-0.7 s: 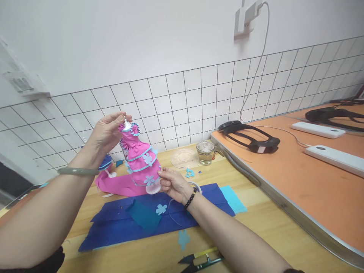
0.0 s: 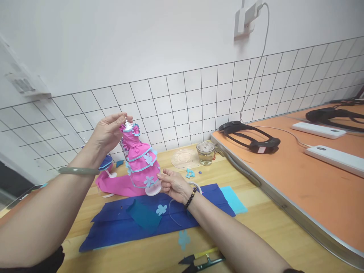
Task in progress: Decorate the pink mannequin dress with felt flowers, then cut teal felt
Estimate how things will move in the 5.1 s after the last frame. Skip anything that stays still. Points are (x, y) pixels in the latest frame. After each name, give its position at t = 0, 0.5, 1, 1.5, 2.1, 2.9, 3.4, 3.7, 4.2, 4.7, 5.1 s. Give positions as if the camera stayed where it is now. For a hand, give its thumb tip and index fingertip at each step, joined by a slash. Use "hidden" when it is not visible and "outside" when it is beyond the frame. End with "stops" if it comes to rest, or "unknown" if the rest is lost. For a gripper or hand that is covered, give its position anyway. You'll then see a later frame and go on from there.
mannequin in pink tiered dress: (140, 159) (141, 158) (141, 159) (144, 160) (154, 150) (162, 155) stops
left hand: (127, 118)/(127, 115) (127, 118)/(127, 115) (128, 119)/(128, 115) (133, 121)/(133, 118) (146, 119)/(145, 118) (159, 128)/(158, 127) (163, 131)/(161, 128) (162, 130)/(160, 125) (135, 142)/(140, 146) (160, 203)/(159, 208) (165, 207)/(164, 211)
right hand: (158, 176)/(164, 173) (159, 177)/(164, 173) (159, 176)/(164, 172) (166, 170)/(169, 171) (184, 156)/(188, 153) (183, 156)/(187, 153) (183, 156)/(187, 153) (184, 153)/(187, 154) (190, 147)/(190, 161) (186, 148)/(185, 168) (169, 158)/(169, 175)

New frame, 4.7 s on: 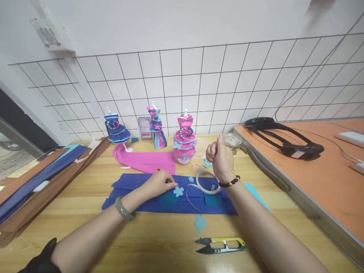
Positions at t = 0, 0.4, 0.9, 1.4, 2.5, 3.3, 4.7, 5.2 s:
white tape roll: (208, 182) (208, 182) (208, 182) (208, 182) (207, 182) (207, 175) (201, 183) (198, 183)
yellow and black thread snips: (221, 245) (221, 245) (221, 245) (215, 247) (208, 238) stops
left hand: (179, 185)/(176, 189) (182, 189)/(180, 192) (179, 186)/(182, 179) (179, 188)/(183, 176) (178, 173)/(180, 173) (189, 192)/(189, 197) (192, 195)/(194, 195) (188, 198)/(192, 196)
right hand: (223, 135)/(216, 156) (203, 142)/(197, 160) (202, 157)/(200, 172) (221, 247)/(221, 241) (200, 188)/(205, 192) (201, 186)/(203, 191) (193, 189)/(192, 191) (194, 190)/(194, 194)

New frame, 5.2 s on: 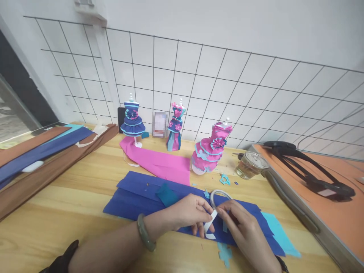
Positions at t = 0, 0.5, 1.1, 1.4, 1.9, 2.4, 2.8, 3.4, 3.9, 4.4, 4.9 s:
white tape roll: (222, 203) (223, 204) (226, 204) (227, 205) (231, 205) stops
yellow and black thread snips: outside outside outside outside outside outside (240, 239) (237, 222) (234, 222) (233, 221) (238, 244)
left hand: (213, 221)/(215, 218) (221, 223)/(213, 203) (220, 220)/(218, 211) (224, 222)/(219, 216) (224, 222)/(218, 210) (220, 218)/(216, 205) (222, 220)/(216, 205) (224, 229)/(220, 212) (223, 229)/(221, 213) (222, 228)/(220, 208) (218, 215)/(209, 194)
right hand: (221, 212)/(218, 216) (217, 216)/(213, 218) (221, 215)/(210, 207) (218, 209)/(215, 203) (232, 215)/(234, 218) outside (235, 231)/(224, 233) (233, 225)/(226, 231) (230, 224)/(224, 231) (231, 227)/(220, 222) (243, 258)/(226, 243)

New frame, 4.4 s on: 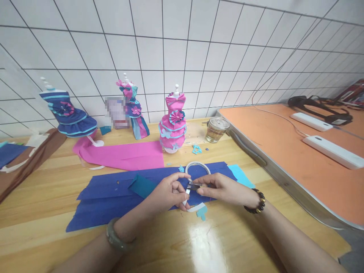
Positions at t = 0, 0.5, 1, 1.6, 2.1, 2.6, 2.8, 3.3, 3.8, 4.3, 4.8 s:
yellow and black thread snips: (200, 187) (204, 205) (212, 246) stops
left hand: (193, 196)/(191, 179) (187, 187)/(181, 170) (179, 183)/(175, 166) (188, 198)/(192, 189) (189, 194)/(193, 187) (188, 190)/(193, 186) (188, 189)/(193, 186) (191, 185)/(193, 182) (184, 179)/(190, 179) (183, 175)/(189, 180) (180, 171)/(186, 177)
right hand: (199, 193)/(193, 191) (209, 215)/(198, 206) (208, 248)/(206, 246) (193, 189)/(188, 184) (195, 186)/(188, 185) (196, 188)/(187, 187) (194, 185)/(190, 188) (194, 181)/(192, 186) (198, 184)/(185, 177) (193, 190)/(182, 181) (195, 188)/(183, 181)

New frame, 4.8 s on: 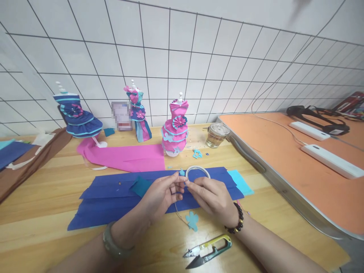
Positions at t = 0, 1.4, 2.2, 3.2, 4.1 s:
left hand: (181, 174)/(187, 180) (189, 177)/(198, 197) (189, 180)/(200, 201) (195, 188)/(198, 205) (172, 169)/(174, 173)
right hand: (195, 191)/(184, 183) (190, 190)/(191, 190) (190, 195)/(184, 191) (190, 194)/(186, 191) (211, 195)/(208, 203)

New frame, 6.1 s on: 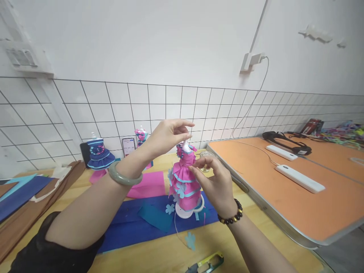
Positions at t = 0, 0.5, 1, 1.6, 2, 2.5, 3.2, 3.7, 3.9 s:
mannequin in pink tiered dress: (185, 180) (185, 182) (183, 185) (179, 185) (179, 189) (178, 183) (180, 184) (178, 167) (175, 158)
left hand: (191, 136)/(195, 126) (195, 136)/(199, 126) (198, 137)/(202, 128) (198, 136)/(201, 128) (194, 136)/(196, 130) (192, 137)/(195, 130) (189, 136)/(192, 131) (178, 128)/(180, 125) (175, 126)/(176, 125)
right hand: (194, 166)/(197, 168) (192, 166)/(198, 167) (191, 168)/(200, 175) (190, 171)/(192, 174) (188, 173)/(189, 172) (192, 171)/(190, 175) (192, 170)/(188, 172) (199, 171)/(199, 174) (204, 180)/(212, 191)

